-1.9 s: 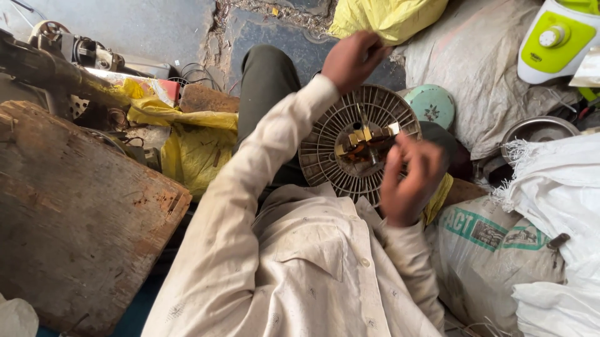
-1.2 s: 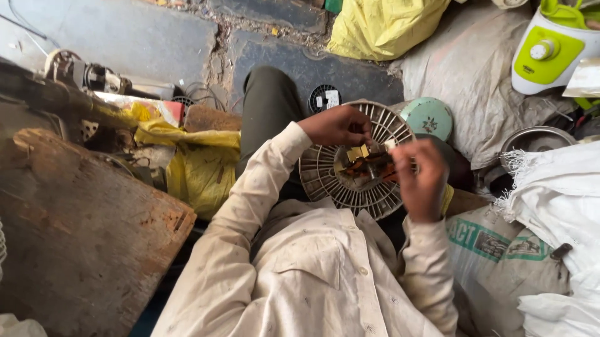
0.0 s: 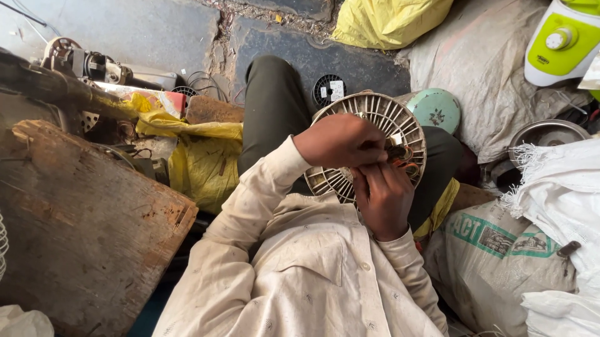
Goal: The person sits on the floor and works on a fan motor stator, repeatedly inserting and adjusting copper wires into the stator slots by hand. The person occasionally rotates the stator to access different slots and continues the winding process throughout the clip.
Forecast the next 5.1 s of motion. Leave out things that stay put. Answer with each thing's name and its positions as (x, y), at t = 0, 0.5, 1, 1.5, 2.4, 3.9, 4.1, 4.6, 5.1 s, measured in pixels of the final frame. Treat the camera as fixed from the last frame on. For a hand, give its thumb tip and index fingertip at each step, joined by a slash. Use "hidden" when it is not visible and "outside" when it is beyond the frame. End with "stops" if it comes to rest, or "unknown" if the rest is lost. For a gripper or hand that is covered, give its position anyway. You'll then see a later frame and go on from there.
thin copper winding wire: (382, 160) (361, 121) (400, 85) (390, 110) (387, 146) (416, 56) (400, 92) (381, 133) (397, 155)
left hand: (383, 161)/(372, 153) (366, 90)/(355, 92) (431, 56)/(422, 53) (378, 126)/(373, 125) (404, 134)/(386, 120) (460, 23)/outside (399, 100)/(385, 79) (380, 106)/(375, 99) (412, 159)/(399, 138)
right hand: (354, 168)/(362, 167) (364, 166)/(369, 155) (383, 110)/(385, 108) (406, 88)/(402, 96) (373, 160)/(377, 158) (392, 81)/(387, 85) (417, 78)/(408, 91) (391, 159)/(391, 158) (364, 158)/(366, 147)

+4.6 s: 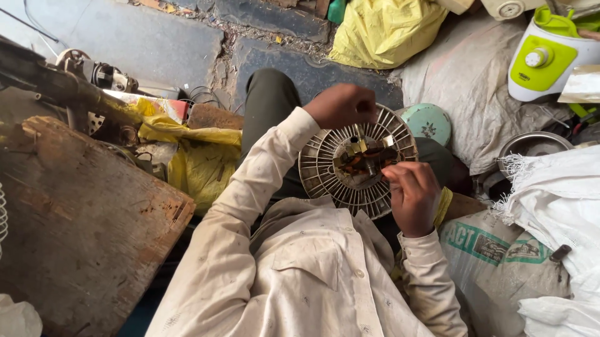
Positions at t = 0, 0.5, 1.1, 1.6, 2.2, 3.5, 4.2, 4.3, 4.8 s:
thin copper winding wire: (379, 145) (393, 165) (348, 158) (348, 118) (360, 117) (386, 94) (378, 92) (374, 92) (365, 94)
left hand: (378, 120)/(373, 114) (408, 168)/(396, 149) (354, 139)/(352, 133) (334, 74)/(338, 83) (366, 64)/(365, 75) (407, 58)/(402, 64) (380, 69)/(386, 70) (381, 67)/(387, 68) (377, 71)/(370, 60)
right hand: (389, 170)/(389, 170) (362, 168)/(364, 158) (335, 178)/(345, 180) (358, 175)/(365, 159) (356, 183)/(366, 163) (372, 116)/(379, 111) (364, 108)/(364, 108) (357, 109)/(357, 111) (364, 102)/(360, 109)

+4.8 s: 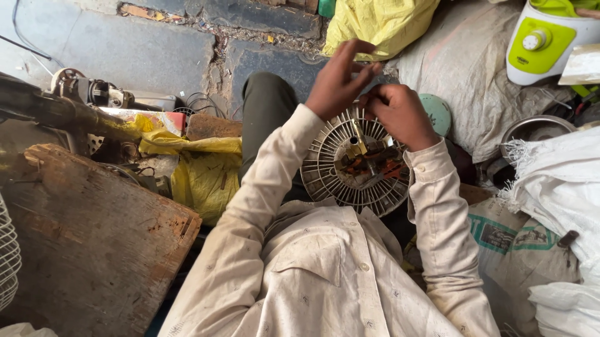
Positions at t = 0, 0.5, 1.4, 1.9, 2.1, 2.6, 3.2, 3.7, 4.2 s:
thin copper winding wire: (366, 92) (368, 112) (373, 156) (380, 168) (388, 173) (363, 139) (397, 97) (402, 69) (397, 105)
left hand: (376, 68)/(368, 56) (362, 130)/(361, 125) (373, 130)/(369, 125) (396, 144)/(383, 133) (390, 167)/(372, 161) (363, 108)/(352, 107) (394, 50)/(382, 54) (432, 27)/(418, 26) (385, 60)/(376, 64)
right hand: (365, 100)/(361, 107) (376, 103)/(374, 107) (376, 181)/(379, 181) (369, 188)/(373, 187) (364, 183)/(372, 183) (367, 177)/(368, 168) (412, 159)/(408, 145) (389, 84)/(383, 93) (422, 131)/(414, 136)

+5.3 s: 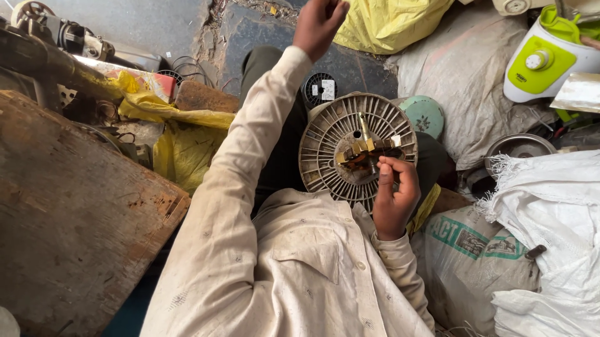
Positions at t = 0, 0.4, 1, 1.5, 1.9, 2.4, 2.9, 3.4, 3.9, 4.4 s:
thin copper winding wire: (363, 84) (356, 85) (359, 74) (364, 56) (354, 60) (355, 59) (345, 56) hidden hidden hidden
left hand: (350, 1)/(339, 12) outside outside/(356, 3) outside (364, 1)/(365, 7) (364, 6)/(367, 9) (332, 26)/(331, 22) (295, 61)/(286, 48) (290, 57)/(266, 28) (290, 48)/(274, 26)
right hand: (385, 165)/(382, 161) (372, 168)/(372, 162) (374, 179)/(375, 165) (377, 98)/(376, 95) (348, 107)/(351, 112) (348, 100)/(353, 109) (373, 76)/(368, 74) (401, 136)/(410, 130) (409, 116)/(409, 120) (405, 93)/(408, 99)

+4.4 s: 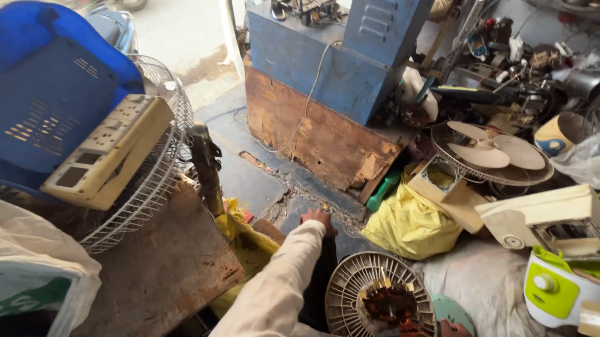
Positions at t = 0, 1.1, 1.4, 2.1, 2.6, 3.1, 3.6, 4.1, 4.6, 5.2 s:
left hand: (337, 233)/(329, 218) (340, 234)/(330, 220) (336, 234)/(326, 221) (336, 233)/(326, 221) (337, 233)/(327, 220) (337, 235)/(328, 223) (329, 230)/(322, 221) (323, 252)/(320, 246) (357, 276)/(353, 279) (372, 283)/(374, 280)
right hand: (434, 301)/(439, 310) (440, 316)/(451, 327) (440, 322)/(446, 332) (443, 325)/(448, 335) (442, 326)/(446, 333) (443, 327)/(448, 334) (442, 334)/outside (433, 336)/(443, 334) (441, 336)/(435, 336) (411, 300)/(409, 302)

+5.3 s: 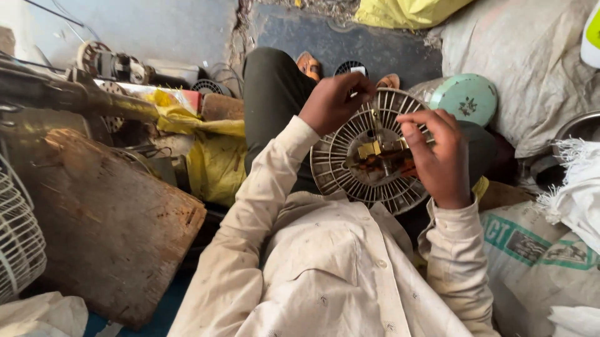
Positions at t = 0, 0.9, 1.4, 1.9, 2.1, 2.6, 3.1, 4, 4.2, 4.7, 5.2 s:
thin copper winding wire: (384, 108) (396, 120) (400, 156) (416, 165) (402, 163) (383, 117) (418, 69) (390, 152) (412, 155) (411, 166) (405, 154)
left hand: (366, 97)/(368, 90) (391, 135)/(379, 128) (389, 138)/(381, 137) (445, 161)/(422, 160) (423, 140)/(419, 134) (388, 70)/(379, 71) (458, 20)/(454, 10) (388, 117)/(386, 116) (430, 126)/(416, 131) (443, 160)/(433, 151) (425, 132)/(424, 127)
right hand: (404, 122)/(404, 119) (405, 91)/(398, 99) (429, 171)/(423, 175) (408, 160)/(417, 161) (391, 168)/(402, 173) (382, 181)/(384, 164) (393, 101)/(393, 104) (405, 177)/(402, 175) (409, 175)/(406, 171) (389, 172)/(390, 164) (391, 175)/(391, 167)

